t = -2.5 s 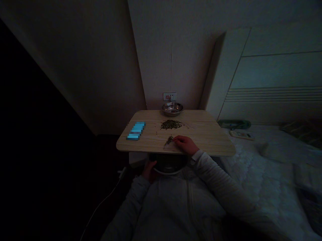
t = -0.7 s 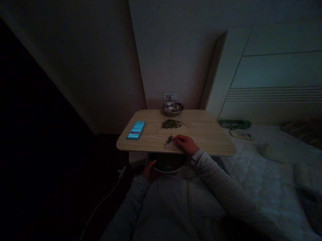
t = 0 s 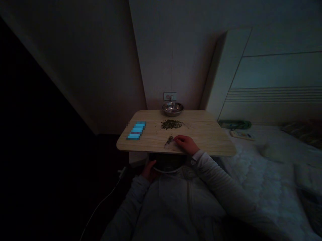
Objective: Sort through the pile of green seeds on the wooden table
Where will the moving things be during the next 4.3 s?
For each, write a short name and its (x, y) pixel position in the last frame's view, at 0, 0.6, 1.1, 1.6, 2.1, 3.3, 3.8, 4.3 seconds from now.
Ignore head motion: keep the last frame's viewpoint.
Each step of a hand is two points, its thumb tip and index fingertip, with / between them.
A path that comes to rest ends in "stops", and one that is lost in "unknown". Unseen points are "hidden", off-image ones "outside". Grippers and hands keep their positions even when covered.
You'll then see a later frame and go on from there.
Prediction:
clear plastic scraper: (172, 143) (176, 137) (175, 139) (174, 141) (174, 142) (174, 143) stops
right hand: (175, 141)/(172, 141) (180, 134)/(177, 133) (179, 136)/(176, 136) (178, 138)/(175, 138) (178, 138)/(175, 139) (177, 140)/(174, 141) stops

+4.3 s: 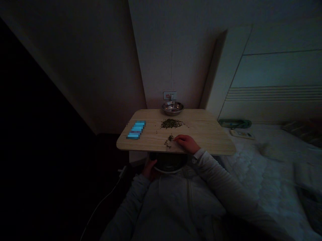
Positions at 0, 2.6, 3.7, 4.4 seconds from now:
clear plastic scraper: (172, 144) (178, 143) stops
right hand: (175, 141)/(173, 142) (182, 139)/(179, 140) stops

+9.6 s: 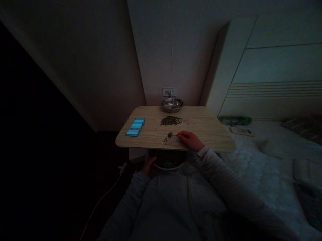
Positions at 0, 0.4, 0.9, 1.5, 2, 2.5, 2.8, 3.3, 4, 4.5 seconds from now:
clear plastic scraper: (174, 141) (172, 139) (172, 139) (171, 141) (170, 142) (170, 142) (169, 142) (169, 143) (169, 144) (180, 133)
right hand: (178, 137)/(175, 138) (176, 136)/(174, 137) (176, 136)/(174, 138) (174, 138)/(172, 138) (174, 138)/(171, 139) (173, 139)/(171, 139) (173, 139)/(171, 140) (173, 140)/(170, 140) (172, 140)/(170, 141) (184, 127)/(181, 130)

